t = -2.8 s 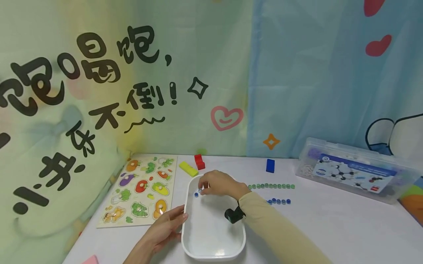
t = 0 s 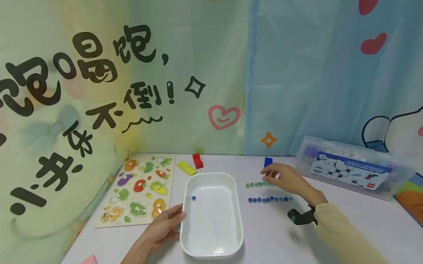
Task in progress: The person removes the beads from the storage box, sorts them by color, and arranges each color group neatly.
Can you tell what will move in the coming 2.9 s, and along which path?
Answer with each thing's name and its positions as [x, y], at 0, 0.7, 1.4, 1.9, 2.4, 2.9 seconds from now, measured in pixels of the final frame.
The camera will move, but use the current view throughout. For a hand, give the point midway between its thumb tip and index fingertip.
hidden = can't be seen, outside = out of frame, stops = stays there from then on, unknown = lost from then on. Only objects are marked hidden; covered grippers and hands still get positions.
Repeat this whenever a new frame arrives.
blue glass bead: [194, 198] [194, 198] [193, 197] [216, 181] [291, 188] [295, 199]
right hand: [265, 176] [201, 193] [200, 197] [223, 182] [291, 189] [297, 199]

